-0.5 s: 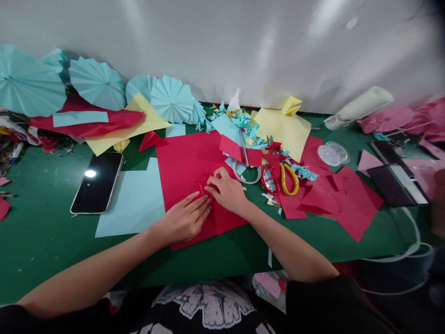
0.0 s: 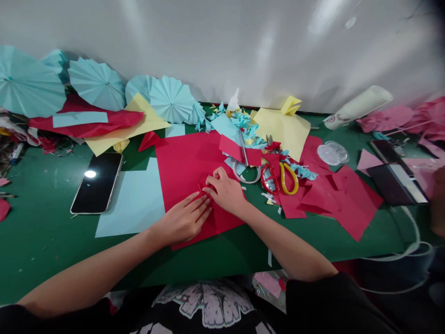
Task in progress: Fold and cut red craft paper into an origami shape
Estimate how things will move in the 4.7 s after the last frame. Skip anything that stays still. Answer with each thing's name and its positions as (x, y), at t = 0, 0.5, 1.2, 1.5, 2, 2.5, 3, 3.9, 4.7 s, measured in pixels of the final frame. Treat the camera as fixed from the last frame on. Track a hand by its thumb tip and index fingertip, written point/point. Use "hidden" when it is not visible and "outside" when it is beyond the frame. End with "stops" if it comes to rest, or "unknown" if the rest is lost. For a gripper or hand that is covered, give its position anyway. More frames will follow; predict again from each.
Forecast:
left hand: (203, 218)/(212, 209) (202, 216)/(210, 206) (196, 216)/(212, 207) (195, 217)/(212, 209) (197, 219)/(211, 211) (197, 219)/(211, 211) (195, 222)/(214, 210) (197, 216)/(205, 191) (203, 226)/(209, 203)
right hand: (204, 186)/(208, 186) (207, 185)/(210, 185) (211, 186)/(214, 186) (211, 190)/(214, 186) (206, 196)/(216, 186) (213, 187)/(218, 180) (217, 182)/(219, 182) (205, 197)/(213, 183) (212, 190)/(217, 181)

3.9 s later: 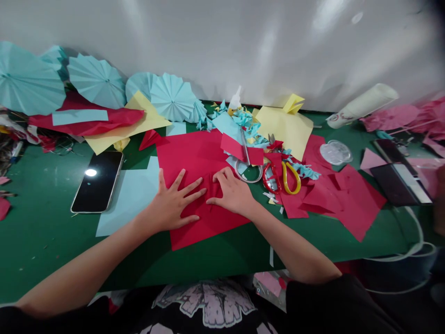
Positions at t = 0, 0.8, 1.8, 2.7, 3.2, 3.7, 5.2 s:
left hand: (199, 215)/(206, 190) (205, 225)/(211, 202) (200, 230)/(219, 210) (202, 222)/(211, 211) (201, 222)/(212, 212) (202, 225)/(213, 218) (205, 223)/(212, 201)
right hand: (206, 196)/(215, 182) (213, 190)/(218, 180) (218, 200)/(212, 192) (209, 198)/(210, 183) (207, 192)/(211, 180) (210, 185)/(211, 178) (212, 196)/(214, 186)

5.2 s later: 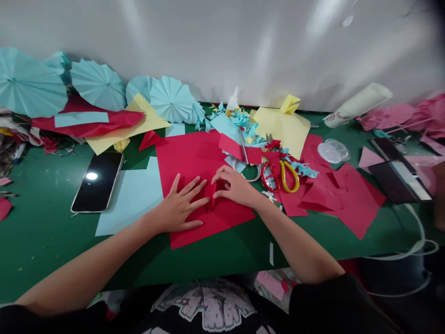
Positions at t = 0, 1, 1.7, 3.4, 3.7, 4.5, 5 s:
small folded red paper: (211, 192) (214, 191) (215, 191) (213, 190) (214, 189) (208, 181) (203, 187)
left hand: (204, 222)/(210, 200) (204, 223)/(212, 205) (204, 222)/(211, 196) (204, 214)/(211, 201) (203, 210)/(210, 202) (200, 200)/(199, 194) (199, 195)/(192, 195)
right hand: (211, 195)/(213, 185) (220, 193)/(217, 177) (219, 195)/(216, 179) (217, 195)/(214, 177) (218, 190)/(217, 176) (210, 190)/(215, 176) (209, 193)/(213, 180)

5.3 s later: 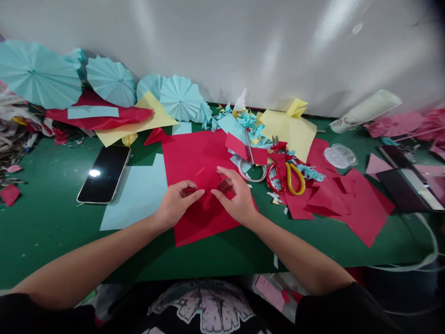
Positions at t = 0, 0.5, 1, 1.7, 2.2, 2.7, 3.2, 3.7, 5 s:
small folded red paper: (208, 183) (208, 183) (210, 187) (208, 189) (206, 199) (209, 191) (209, 190) (207, 197) (208, 199)
left hand: (204, 190)/(198, 192) (204, 192)/(200, 191) (201, 194)/(201, 194) (203, 194)/(199, 180) (200, 205)/(203, 190) (205, 198)/(199, 184) (206, 199)/(200, 190) (213, 212)/(198, 194) (202, 198)/(200, 206)
right hand: (214, 189)/(214, 169) (215, 189)/(216, 187) (216, 191)/(222, 179) (206, 209)/(213, 188) (212, 204)/(210, 206) (211, 199)/(222, 181) (214, 196)/(222, 183) (214, 200)/(219, 197) (221, 197)/(220, 210)

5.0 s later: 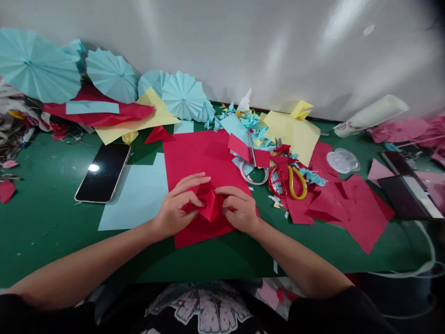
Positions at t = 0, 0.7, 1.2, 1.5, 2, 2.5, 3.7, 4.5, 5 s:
small folded red paper: (209, 202) (207, 206) (207, 210) (209, 210) (215, 198) (217, 199) (219, 193) stops
left hand: (203, 201)/(201, 210) (205, 197)/(204, 196) (206, 198)/(204, 203) (205, 199)/(204, 207) (210, 209)/(211, 193) (205, 213)/(216, 208) (193, 218)/(211, 221) (197, 227)/(215, 206) (206, 220)/(215, 187)
right hand: (223, 201)/(221, 214) (208, 202)/(211, 186) (207, 200)/(214, 204) (210, 196)/(217, 206) (218, 183)/(219, 183) (216, 193)/(219, 195) (222, 195)/(231, 190) (226, 191)/(234, 191) (226, 191)/(234, 192)

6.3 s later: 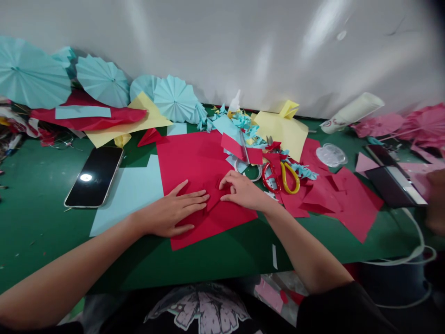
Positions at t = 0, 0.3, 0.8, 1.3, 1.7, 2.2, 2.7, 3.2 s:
left hand: (193, 225)/(210, 206) (194, 225)/(209, 209) (199, 226)/(210, 211) (200, 228)/(209, 216) (201, 228)/(207, 219) (202, 230)/(217, 206) (202, 229)/(216, 208) (199, 229)/(214, 216)
right hand: (221, 198)/(221, 191) (220, 196)/(222, 191) (218, 192)/(221, 192) (216, 195)/(220, 193) (212, 192)/(219, 191) stops

